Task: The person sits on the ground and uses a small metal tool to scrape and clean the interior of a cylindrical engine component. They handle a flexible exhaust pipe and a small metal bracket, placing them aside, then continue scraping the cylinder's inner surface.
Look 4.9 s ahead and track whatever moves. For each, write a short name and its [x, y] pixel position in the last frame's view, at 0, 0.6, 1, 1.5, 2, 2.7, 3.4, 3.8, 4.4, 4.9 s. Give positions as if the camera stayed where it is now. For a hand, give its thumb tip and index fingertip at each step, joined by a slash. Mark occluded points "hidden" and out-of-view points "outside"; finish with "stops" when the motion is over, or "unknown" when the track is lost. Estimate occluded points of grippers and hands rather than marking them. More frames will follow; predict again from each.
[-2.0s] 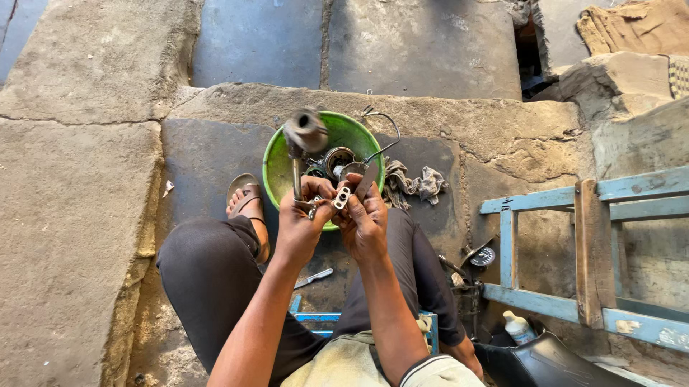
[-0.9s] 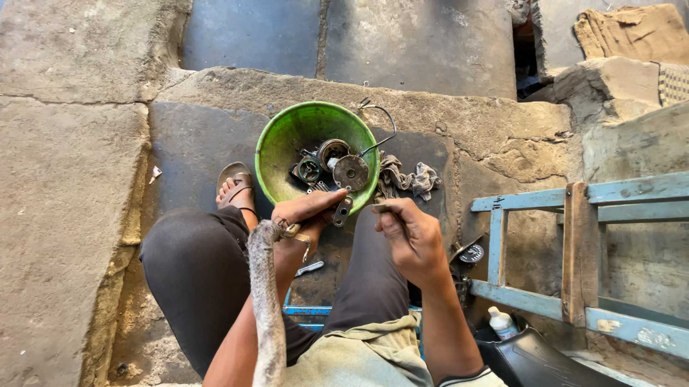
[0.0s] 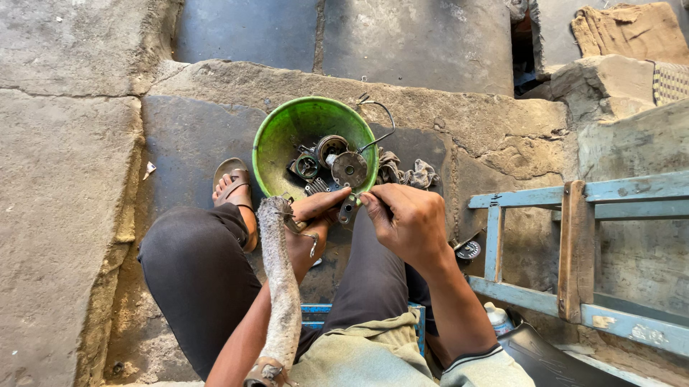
braided hose with flanged metal pipe: [273, 213] [276, 207] [275, 200] [262, 205] [277, 208] [280, 203] [279, 197] stops

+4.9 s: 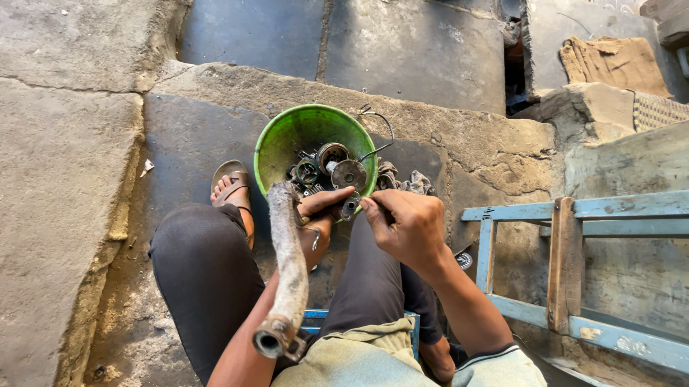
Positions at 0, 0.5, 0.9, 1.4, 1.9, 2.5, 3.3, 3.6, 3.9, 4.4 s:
braided hose with flanged metal pipe: [282, 199] [282, 199] [279, 195] [281, 195] [283, 198] [247, 175] [239, 175] [263, 189] [271, 192] [272, 194]

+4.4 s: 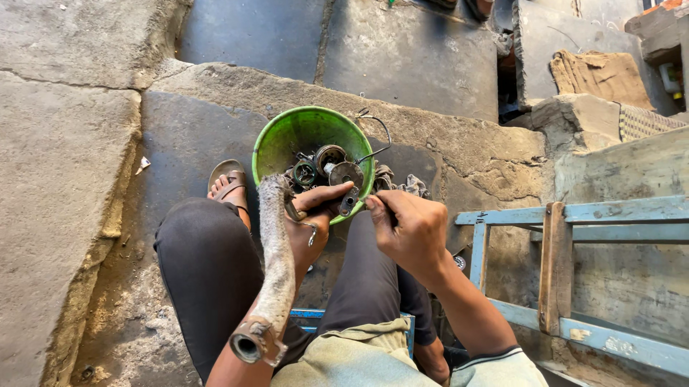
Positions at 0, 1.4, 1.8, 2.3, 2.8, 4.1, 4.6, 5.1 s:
braided hose with flanged metal pipe: [272, 192] [284, 199] [282, 195] [293, 196] [294, 194] [292, 190] [304, 185] [299, 182]
left hand: [324, 213]/[346, 186] [328, 211]/[346, 190] [325, 212]/[342, 189] [330, 204]/[344, 190] [335, 205]/[349, 190] [334, 207]/[347, 185] [339, 209]/[349, 186] [330, 215]/[346, 188]
right hand: [370, 199]/[376, 197] [361, 205]/[367, 203] [359, 205]/[365, 204] [356, 211]/[363, 209] [363, 205]/[370, 205] [361, 209]/[367, 207] stops

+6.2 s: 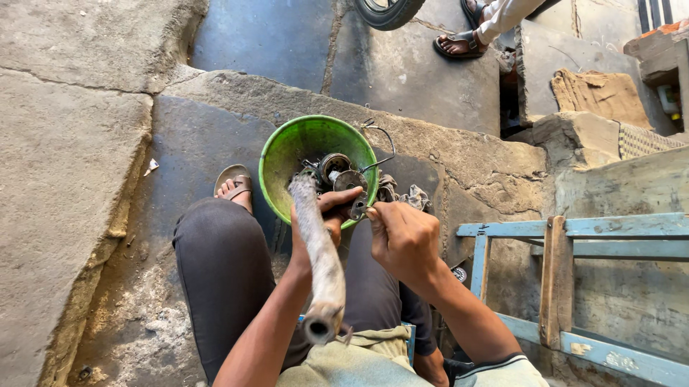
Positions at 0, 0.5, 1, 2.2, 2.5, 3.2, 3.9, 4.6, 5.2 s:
braided hose with flanged metal pipe: [304, 193] [301, 189] [305, 189] [316, 202] [306, 207] [318, 207] [314, 204] [310, 201] [307, 191]
left hand: [338, 217]/[352, 188] [340, 209]/[351, 191] [341, 218]/[355, 193] [348, 211]/[334, 219] [341, 208]/[332, 214] [347, 210]/[340, 216] [346, 210]/[336, 220] stops

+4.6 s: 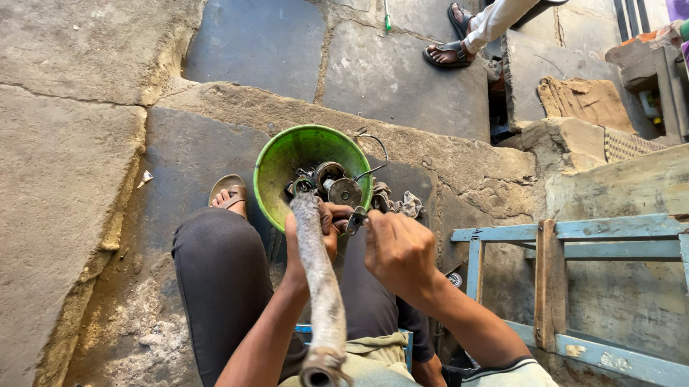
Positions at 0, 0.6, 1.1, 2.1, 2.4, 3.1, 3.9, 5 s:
braided hose with flanged metal pipe: [305, 210] [302, 200] [288, 198] [238, 187] [218, 188] [198, 195] [247, 199] [314, 225]
left hand: [338, 220]/[327, 227] [335, 214]/[326, 225] [329, 220]/[317, 219] [307, 214]/[300, 217] [308, 208]/[295, 215] [311, 210]/[292, 219] [317, 212]/[302, 222] [350, 224]/[341, 201]
right hand: [369, 217]/[372, 213] [366, 219]/[371, 214] [362, 218]/[366, 213] [477, 209]/[481, 206] [390, 258]/[390, 250] [394, 257]/[394, 240] [358, 219]/[358, 204] [351, 207]/[352, 195]

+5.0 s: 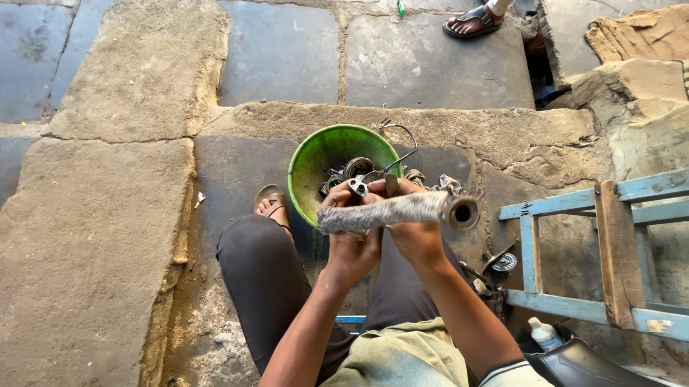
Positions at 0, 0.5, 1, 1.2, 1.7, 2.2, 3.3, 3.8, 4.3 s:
braided hose with flanged metal pipe: [339, 219] [417, 243] [426, 224] [420, 218] [449, 185] [444, 154] [462, 211] [470, 228] [490, 227]
flat metal scraper blade: [392, 185] [406, 171] [400, 184] [397, 189] [391, 203] [457, 207] [375, 238] [382, 245] [388, 244]
left hand: [375, 214]/[361, 193] [395, 240]/[364, 168] [391, 212]/[358, 191] [379, 204]/[358, 191] [385, 209]/[371, 203] [383, 228]/[372, 211] [371, 219]/[396, 180] [393, 218]/[407, 210] [392, 206]/[411, 213]
right hand: [371, 198]/[371, 186] [385, 192]/[384, 182] [437, 168]/[427, 173] [437, 240]/[420, 239] [391, 212]/[397, 197] [467, 196]/[467, 182] [386, 246]/[393, 236] [384, 243]/[388, 233] [407, 245]/[399, 234]

